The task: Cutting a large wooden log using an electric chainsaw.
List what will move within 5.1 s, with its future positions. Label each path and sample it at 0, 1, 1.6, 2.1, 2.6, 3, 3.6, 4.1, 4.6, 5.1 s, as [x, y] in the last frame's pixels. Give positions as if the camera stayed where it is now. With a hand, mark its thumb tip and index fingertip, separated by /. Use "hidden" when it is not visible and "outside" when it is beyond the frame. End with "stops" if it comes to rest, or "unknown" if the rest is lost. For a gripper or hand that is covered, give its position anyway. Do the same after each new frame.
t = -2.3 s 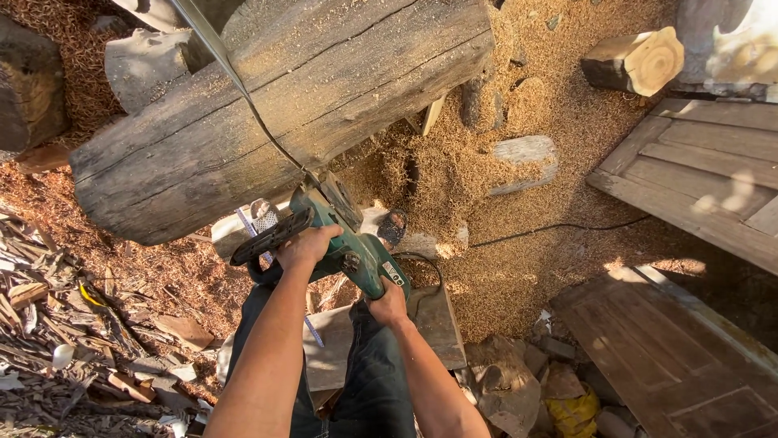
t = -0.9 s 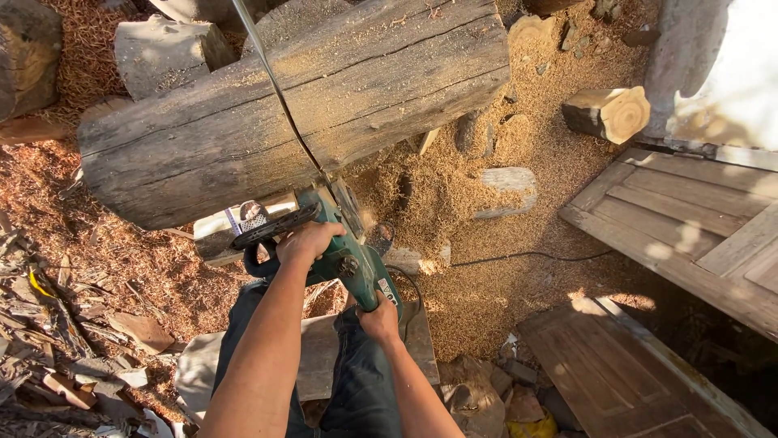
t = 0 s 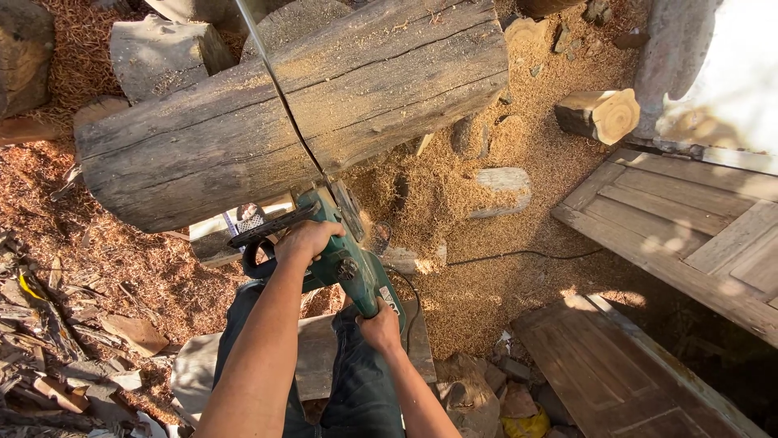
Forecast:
green electric chainsaw: [334, 226] [337, 224] [337, 225] [345, 225] [346, 221] [345, 223] [346, 223] [352, 226] [345, 223] [346, 223]
left hand: [344, 233]/[330, 251] [348, 230]/[332, 248] [347, 230]/[331, 249] [351, 230]/[335, 247] [351, 226]/[335, 245] [350, 229]/[337, 246] [353, 228]/[337, 247] [361, 229]/[347, 243] [353, 227]/[338, 243] [354, 227]/[338, 242]
right hand: [360, 318]/[369, 302] [361, 314]/[369, 303] [360, 304]/[367, 287] [363, 305]/[371, 290] [365, 312]/[374, 299] [366, 317]/[376, 301] [367, 303]/[374, 290] [369, 305]/[376, 288] [368, 319]/[377, 304] [372, 322]/[377, 307]

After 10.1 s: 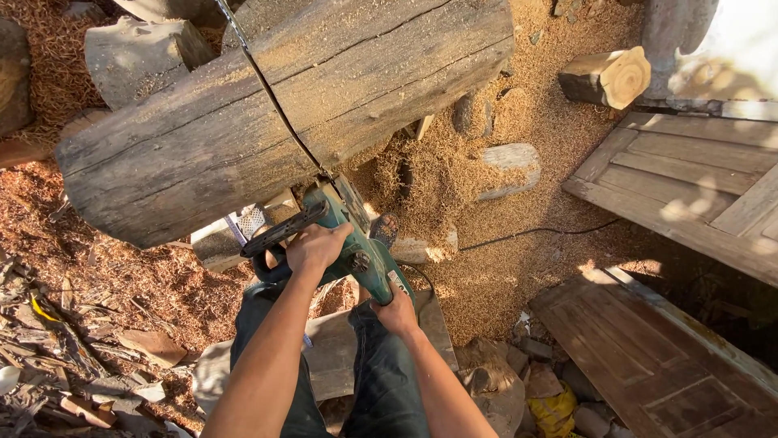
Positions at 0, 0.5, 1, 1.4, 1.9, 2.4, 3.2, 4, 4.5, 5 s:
green electric chainsaw: [345, 224] [352, 254] [342, 245] [337, 239] [336, 235] [345, 243] [340, 232] [326, 244] [323, 240] [331, 255]
left hand: [350, 231]/[326, 250] [356, 258]/[335, 273] [349, 254]/[322, 259] [345, 247]/[322, 251] [344, 242]/[319, 262] [359, 264]/[327, 275] [356, 260]/[313, 246] [343, 269]/[296, 248] [342, 268]/[291, 247] [341, 272]/[305, 285]
right hand: [374, 308]/[385, 287] [382, 329]/[391, 311] [375, 318]/[385, 300] [367, 318]/[382, 294] [367, 312]/[375, 297] [373, 327]/[381, 306] [369, 314]/[381, 293] [351, 313]/[363, 288] [352, 307]/[361, 285] [361, 344]/[373, 317]

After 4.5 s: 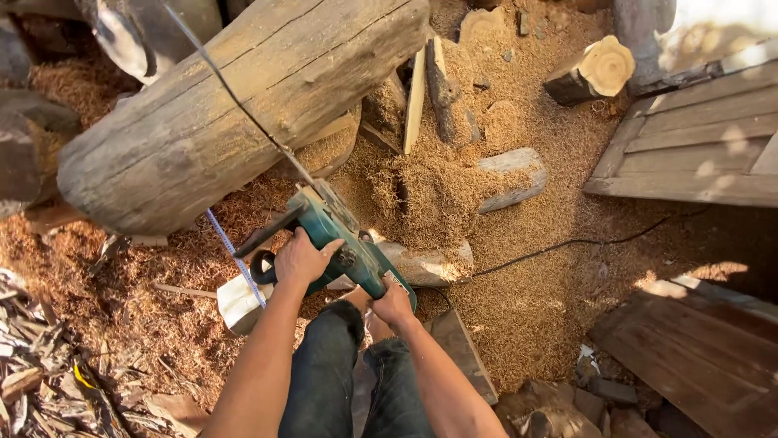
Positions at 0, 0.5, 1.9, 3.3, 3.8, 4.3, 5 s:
green electric chainsaw: [328, 226] [331, 229] [396, 294] [365, 272] [382, 301] [363, 265] [362, 263]
left hand: [343, 241]/[298, 231] [339, 236]/[310, 262] [410, 308]/[371, 323] [376, 274]/[330, 294] [400, 309]/[352, 325] [375, 267]/[336, 285] [378, 268]/[337, 284]
right hand: [367, 302]/[376, 282] [373, 325]/[386, 302] [449, 415]/[469, 385] [409, 388]/[431, 373] [428, 419]/[448, 397] [405, 379]/[426, 362] [399, 367]/[417, 348]

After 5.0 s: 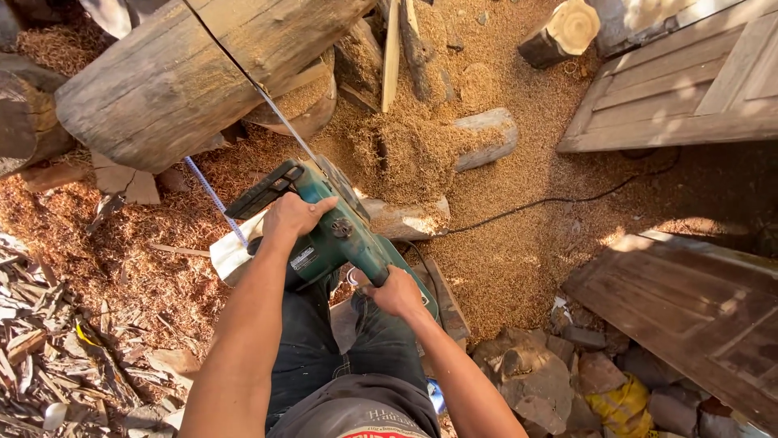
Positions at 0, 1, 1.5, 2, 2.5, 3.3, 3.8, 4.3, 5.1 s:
green electric chainsaw: [325, 200] [313, 194] [307, 198] [277, 167] [284, 176] [269, 155] [280, 161] [275, 153] [277, 160]
left hand: [338, 202]/[304, 221] [321, 195]/[291, 209] [314, 201]/[289, 218] [281, 160]/[251, 180] [288, 173]/[263, 192] [272, 152]/[245, 173] [280, 155]/[250, 171] [276, 152]/[250, 173] [278, 158]/[251, 174]
right hand: [363, 292]/[382, 278] [359, 272]/[369, 264] [345, 266]/[357, 262] [330, 256]/[340, 245] [335, 254]/[343, 243] [325, 246]/[335, 236] [332, 248]/[338, 238] [327, 242]/[332, 231] [326, 240]/[330, 228]

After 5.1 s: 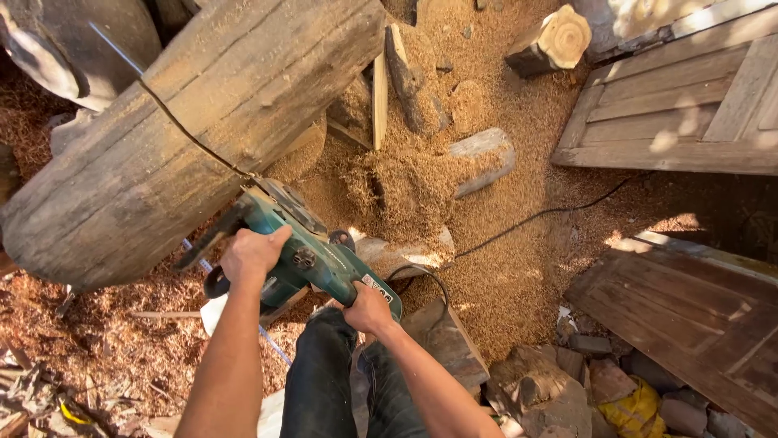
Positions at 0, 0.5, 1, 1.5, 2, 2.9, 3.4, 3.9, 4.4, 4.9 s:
green electric chainsaw: [286, 230] [281, 216] [281, 218] [286, 230] [292, 234] [308, 259] [322, 249] [317, 254] [317, 258] [270, 221]
left hand: [290, 232]/[260, 249] [287, 222]/[262, 246] [288, 221]/[260, 245] [293, 229]/[269, 249] [297, 234]/[271, 251] [318, 267]/[277, 283] [323, 255]/[292, 264] [323, 262]/[295, 272] [322, 266]/[297, 276] [257, 222]/[231, 228]
right hand: [348, 307]/[349, 291] [349, 304]/[348, 288] [344, 301]/[349, 282] [345, 305]/[349, 291] [344, 301]/[349, 287] [368, 332]/[371, 311] [381, 332]/[378, 305] [376, 329]/[370, 301] [372, 330]/[366, 300] [327, 315]/[337, 296]

